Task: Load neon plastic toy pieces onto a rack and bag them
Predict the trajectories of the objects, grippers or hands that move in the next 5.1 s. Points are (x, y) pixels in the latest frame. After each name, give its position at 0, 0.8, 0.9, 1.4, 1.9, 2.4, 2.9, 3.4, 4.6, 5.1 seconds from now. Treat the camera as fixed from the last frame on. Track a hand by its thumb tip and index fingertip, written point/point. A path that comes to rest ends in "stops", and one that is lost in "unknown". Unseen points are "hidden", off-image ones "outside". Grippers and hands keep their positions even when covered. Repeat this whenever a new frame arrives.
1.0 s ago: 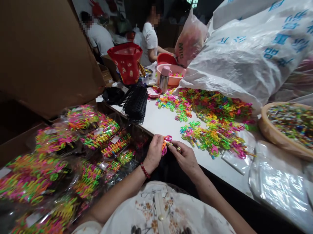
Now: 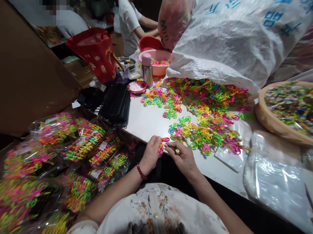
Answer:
green and pink looped toy stick: hidden hidden hidden (164, 117) (172, 131) (172, 134) (173, 135) (172, 136) hidden hidden
left hand: (162, 136)/(162, 143) (178, 114)/(175, 108) (176, 111)/(174, 109) (165, 110)/(162, 114) (171, 123)/(176, 127) (174, 128)/(170, 131) (174, 128)/(172, 133) (173, 130)/(170, 136) (173, 114)/(173, 111) (168, 113)/(168, 111)
right hand: (167, 147)/(165, 146) (194, 129)/(193, 119) (185, 134)/(183, 127) (182, 129)/(179, 129) (176, 136)/(171, 128) (179, 137)/(177, 126) (176, 137)/(174, 138) (176, 141)/(174, 139) (191, 103)/(189, 104) (185, 101)/(182, 103)

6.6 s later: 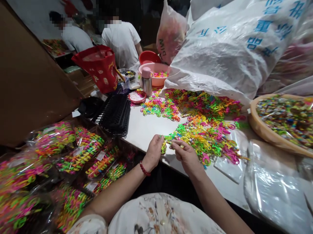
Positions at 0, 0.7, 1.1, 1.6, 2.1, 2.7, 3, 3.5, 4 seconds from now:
green looped toy stick: hidden hidden hidden hidden hidden (164, 135) (168, 142) (167, 142) (168, 145)
left hand: (164, 136)/(163, 142) (166, 137)/(165, 143) (167, 136)/(164, 144) (165, 113)/(165, 111) unknown
right hand: (173, 144)/(171, 142) (173, 149)/(170, 144) (170, 151)/(167, 148) (187, 144)/(185, 135) unknown

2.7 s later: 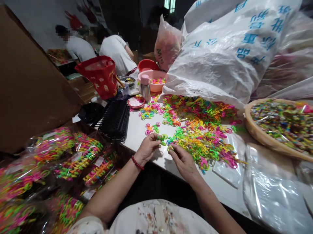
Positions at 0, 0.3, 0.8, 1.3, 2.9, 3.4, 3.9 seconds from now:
green looped toy stick: (162, 139) (166, 146) (165, 147) (167, 150) (158, 141) stops
left hand: (163, 142)/(159, 139) (164, 141)/(164, 143) (166, 143)/(161, 146) (167, 144)/(164, 149) (154, 131)/(153, 129) (149, 127)/(148, 130) unknown
right hand: (171, 150)/(168, 146) (170, 153)/(165, 145) (170, 155)/(166, 147) (171, 153)/(170, 151) (183, 121)/(181, 122) (183, 121)/(183, 120) (175, 117)/(175, 118)

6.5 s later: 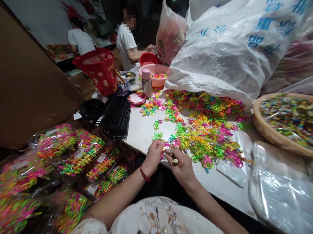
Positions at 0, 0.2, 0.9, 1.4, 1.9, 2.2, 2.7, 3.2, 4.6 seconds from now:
green and pink looped toy stick: (157, 124) (157, 124) (158, 122) (166, 141) (168, 143) (168, 145) (169, 148) (176, 148) hidden
left hand: (165, 140)/(164, 147) (164, 134)/(164, 141) (161, 120)/(156, 122) (165, 130)/(163, 135) (169, 134)/(166, 138) (170, 136)/(167, 140) (166, 139)/(166, 143) (160, 138)/(161, 142) (154, 114)/(152, 109)
right hand: (166, 155)/(164, 152) (174, 149)/(172, 145) (176, 142)/(174, 137) (170, 142)/(168, 142) (171, 145)/(170, 144) (172, 149)/(170, 146) (171, 150)/(170, 151) (184, 150)/(183, 149) (176, 111)/(177, 109)

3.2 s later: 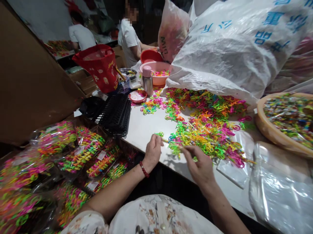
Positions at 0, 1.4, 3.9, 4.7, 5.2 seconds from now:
left hand: (160, 136)/(161, 141) (154, 113)/(153, 107) (168, 139)/(168, 141) (163, 139)/(164, 143) (164, 139)/(163, 145)
right hand: (185, 150)/(183, 149) (177, 110)/(178, 108) (171, 151)/(169, 150) (171, 150)/(169, 147) (167, 155)/(166, 152)

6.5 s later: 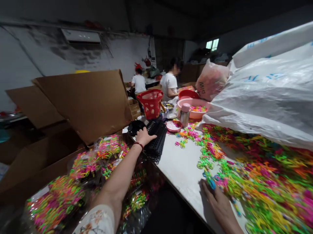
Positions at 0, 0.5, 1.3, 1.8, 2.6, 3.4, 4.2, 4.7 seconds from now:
black plastic grid rack: (155, 136) (182, 178) (188, 172) (188, 170) (186, 169) (186, 171) (188, 169) (190, 169)
blue and green looped toy stick: (210, 181) (225, 172) (202, 184) (181, 168) (169, 169) stops
pink and yellow looped toy stick: hidden hidden hidden hidden hidden (219, 176) (178, 161) (173, 165)
left hand: (156, 135)/(145, 128) (182, 196)/(172, 173) (187, 187)/(176, 164) (177, 185)/(167, 164) (175, 185)/(163, 163) (175, 179)/(169, 169) (167, 171)/(169, 165) (167, 171)/(170, 166)
right hand: (202, 183)/(202, 181) (214, 168)/(211, 171) (194, 186)/(193, 185) (175, 171)/(175, 171) (171, 174)/(166, 170) (220, 186)/(224, 187) (174, 166)/(174, 167) (174, 172)/(170, 167)

